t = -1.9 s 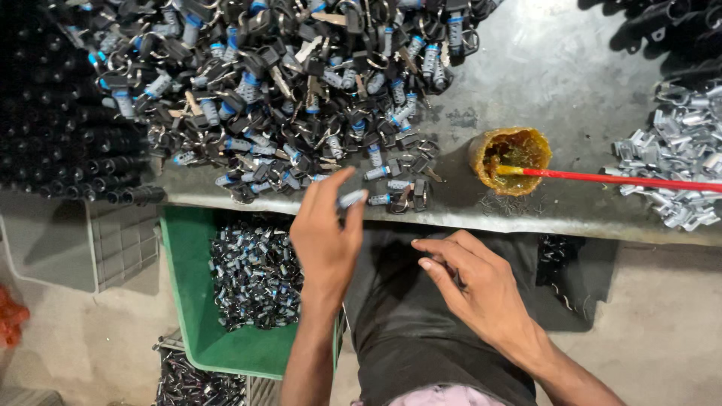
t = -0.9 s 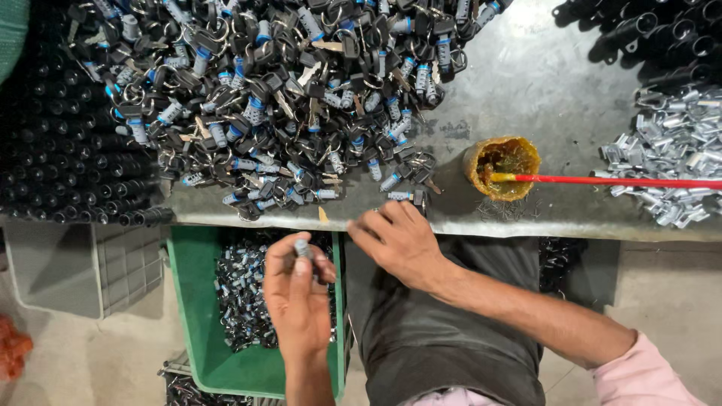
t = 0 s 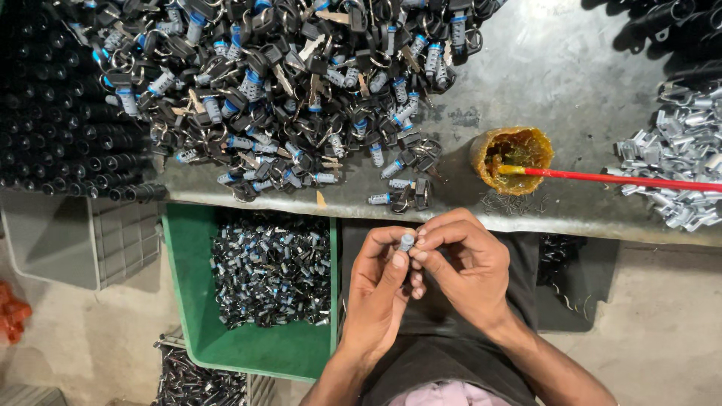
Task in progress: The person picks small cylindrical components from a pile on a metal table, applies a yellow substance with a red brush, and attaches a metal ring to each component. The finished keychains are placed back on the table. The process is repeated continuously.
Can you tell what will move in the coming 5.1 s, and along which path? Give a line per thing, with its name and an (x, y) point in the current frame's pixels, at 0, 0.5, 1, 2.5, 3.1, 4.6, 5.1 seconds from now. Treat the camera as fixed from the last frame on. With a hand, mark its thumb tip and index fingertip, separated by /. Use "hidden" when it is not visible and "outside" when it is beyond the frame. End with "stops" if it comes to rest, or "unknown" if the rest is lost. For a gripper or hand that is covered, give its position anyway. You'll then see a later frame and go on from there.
red-handled brush: (615, 178) (639, 190) (644, 227) (650, 172) stops
grey lock cylinder with keys: (406, 242) (451, 213) (471, 207) hidden hidden hidden hidden
grey lock cylinder with keys: (380, 200) (380, 200) (380, 200) (443, 252) (449, 254) hidden hidden
left hand: (401, 257)/(407, 242) (433, 223)/(440, 215) (450, 210)/(467, 205) (445, 266)/(447, 249) (441, 265)/(451, 249) (353, 290)/(358, 279) (406, 193)/(406, 174)
right hand: (418, 252)/(425, 241) (603, 188)/(617, 177) (665, 217)/(660, 215) (460, 260)/(466, 252) (468, 263)/(476, 255) (530, 238)/(529, 211) (460, 231)/(474, 187)

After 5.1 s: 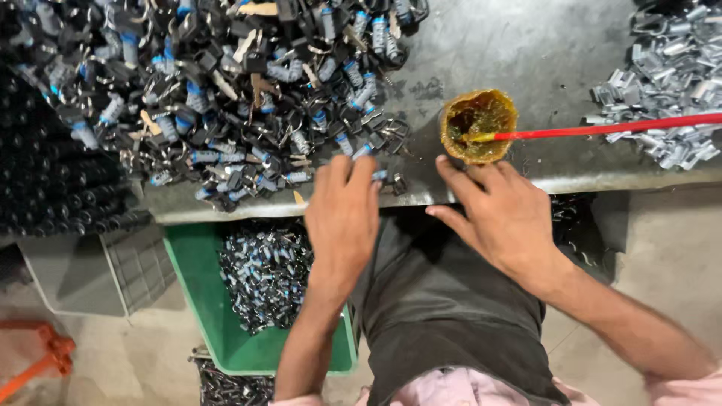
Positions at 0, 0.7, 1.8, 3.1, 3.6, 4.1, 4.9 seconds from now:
red-handled brush: (598, 129) (598, 129) (604, 142) (597, 162) (597, 162) (597, 162) (612, 175)
grey lock cylinder with keys: (380, 176) (423, 230) (436, 160) hidden hidden hidden hidden
grey lock cylinder with keys: (362, 151) (362, 151) (362, 151) (334, 220) (412, 226) (426, 234) (434, 171)
left hand: (377, 181)/(372, 162) (421, 241)/(427, 221) (418, 174)/(431, 163) (331, 214)/(351, 208) (404, 229)/(420, 218) (412, 235)/(438, 221) (416, 183)/(433, 175)
right hand: (439, 211)/(445, 163) (449, 237)/(452, 228) (604, 144)/(608, 134) (452, 215)/(446, 204) (433, 242)/(437, 231) (435, 249)/(450, 226) (626, 158)/(621, 159)

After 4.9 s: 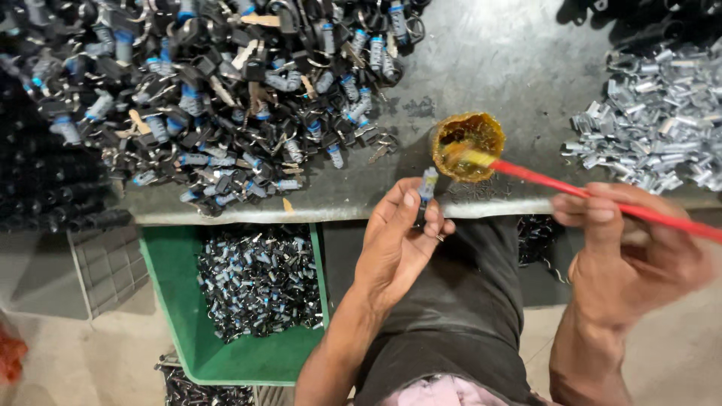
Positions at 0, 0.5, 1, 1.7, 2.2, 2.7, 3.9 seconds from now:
grey lock cylinder with keys: (335, 156) (335, 156) (342, 159) (422, 236) (423, 240) (430, 245) hidden
left hand: (410, 195)/(427, 188) (314, 211)/(301, 210) (346, 165)/(330, 164) (411, 245)/(424, 227) (413, 249)/(425, 235) (414, 248)/(434, 239) (324, 282)/(323, 266)
right hand: (608, 183)/(603, 184) (476, 212)/(476, 183) (427, 234)/(440, 186) (439, 251)/(446, 241) (438, 256)/(444, 245) (438, 260)/(455, 247) (477, 241)/(475, 202)

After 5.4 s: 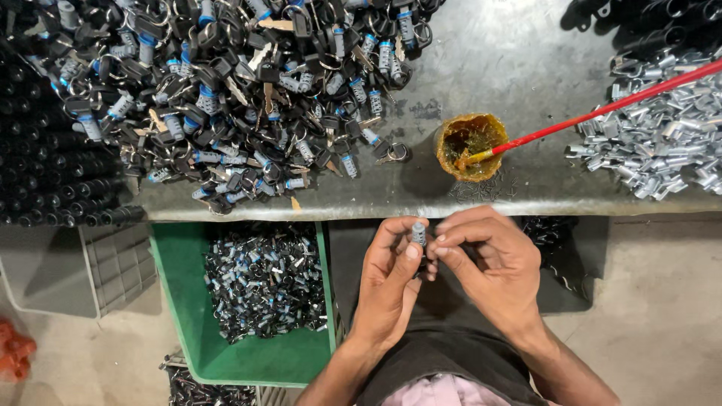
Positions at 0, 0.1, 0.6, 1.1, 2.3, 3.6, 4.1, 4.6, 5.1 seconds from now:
red-handled brush: (594, 113) (594, 113) (594, 113) (594, 113) (590, 166) stops
grey lock cylinder with keys: (419, 235) (420, 235) (427, 235) (437, 248) (433, 208) hidden hidden hidden hidden
grey lock cylinder with keys: (349, 165) (349, 165) (349, 165) (349, 165) (349, 165) (397, 224) (417, 234) (420, 237) (432, 228)
left hand: (415, 249)/(421, 226) (417, 247)/(422, 226) (422, 251)/(429, 230) (428, 256)/(444, 240) (418, 222)/(429, 205) (392, 233)/(414, 213) (412, 246)/(422, 224) (412, 246)/(426, 227) (421, 241)/(426, 225)
right hand: (443, 246)/(446, 238) (445, 247)/(449, 236) (439, 249)/(446, 238) (448, 266)/(468, 245) (582, 164)/(583, 159) (443, 241)/(447, 228) (431, 246)/(434, 237) (437, 247)/(441, 237) (528, 216)/(570, 161)

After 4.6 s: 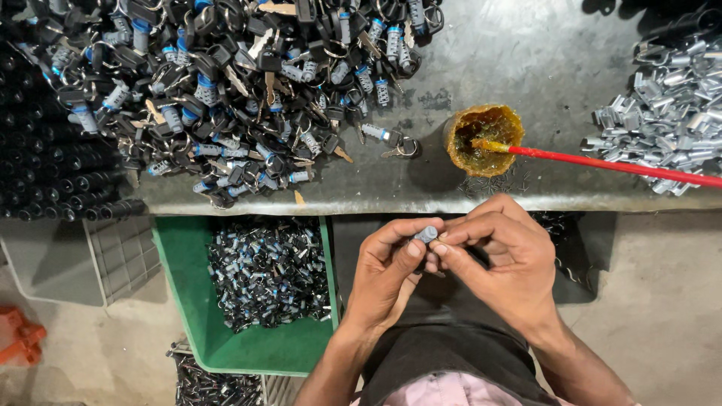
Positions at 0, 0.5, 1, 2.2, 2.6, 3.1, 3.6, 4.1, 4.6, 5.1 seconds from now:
red-handled brush: (600, 164) (600, 164) (625, 181) (609, 158) (609, 158) (609, 158) (609, 158) (609, 158) (609, 158) (616, 181)
grey lock cylinder with keys: (425, 236) (439, 226) (452, 171) hidden hidden hidden hidden hidden hidden hidden
grey lock cylinder with keys: (376, 132) (376, 132) (376, 132) (329, 191) (359, 223) (406, 221) (413, 191) (425, 225) (424, 227) (442, 168)
left hand: (418, 246)/(432, 226) (427, 242)/(433, 224) (429, 185)/(442, 176) (337, 191)/(329, 182) (351, 210)/(372, 212) (431, 225)/(430, 222) (421, 191)/(412, 186) (422, 234)/(429, 217) (416, 239)/(423, 219) (424, 178)/(434, 173)
right hand: (444, 247)/(448, 237) (540, 216)/(587, 158) (626, 170)/(618, 170) (426, 227)/(432, 182) (444, 216)/(441, 195) (448, 234)/(452, 221) (446, 214)/(450, 206) (438, 236)/(445, 231) (516, 217)/(556, 170) (631, 174)/(629, 170)

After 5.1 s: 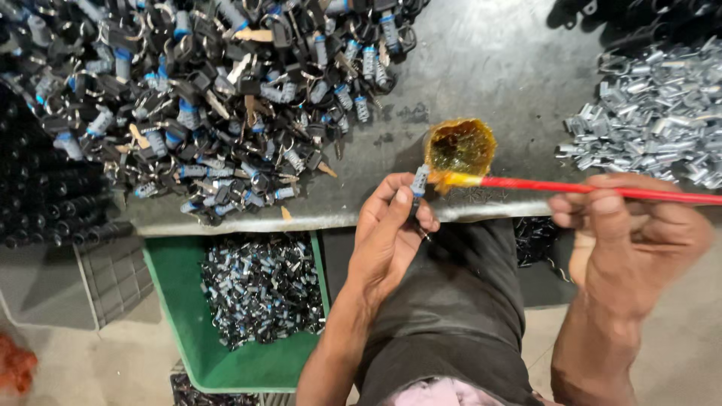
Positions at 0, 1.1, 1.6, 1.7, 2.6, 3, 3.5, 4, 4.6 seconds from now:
red-handled brush: (584, 189) (571, 171) (571, 171) (571, 171) (571, 171) (571, 171) (571, 171) (571, 171) (586, 182)
grey lock cylinder with keys: (285, 192) (273, 186) (340, 232) (365, 231) (410, 244) (412, 243) (416, 247) (415, 246) (426, 189)
left hand: (404, 192)/(414, 186) (326, 202)/(322, 184) (327, 231)/(354, 225) (358, 240)/(379, 233) (404, 254)/(414, 236) (403, 252)/(418, 235) (408, 257)/(421, 239) (402, 259)/(415, 235) (411, 201)/(422, 193)
right hand: (595, 183)/(593, 179) (409, 233)/(403, 211) (431, 249)/(429, 240) (430, 251)/(432, 242) (428, 257)/(434, 246) (432, 254)/(435, 246) (432, 256)/(438, 248) (487, 232)/(522, 177) (609, 183)/(611, 177)

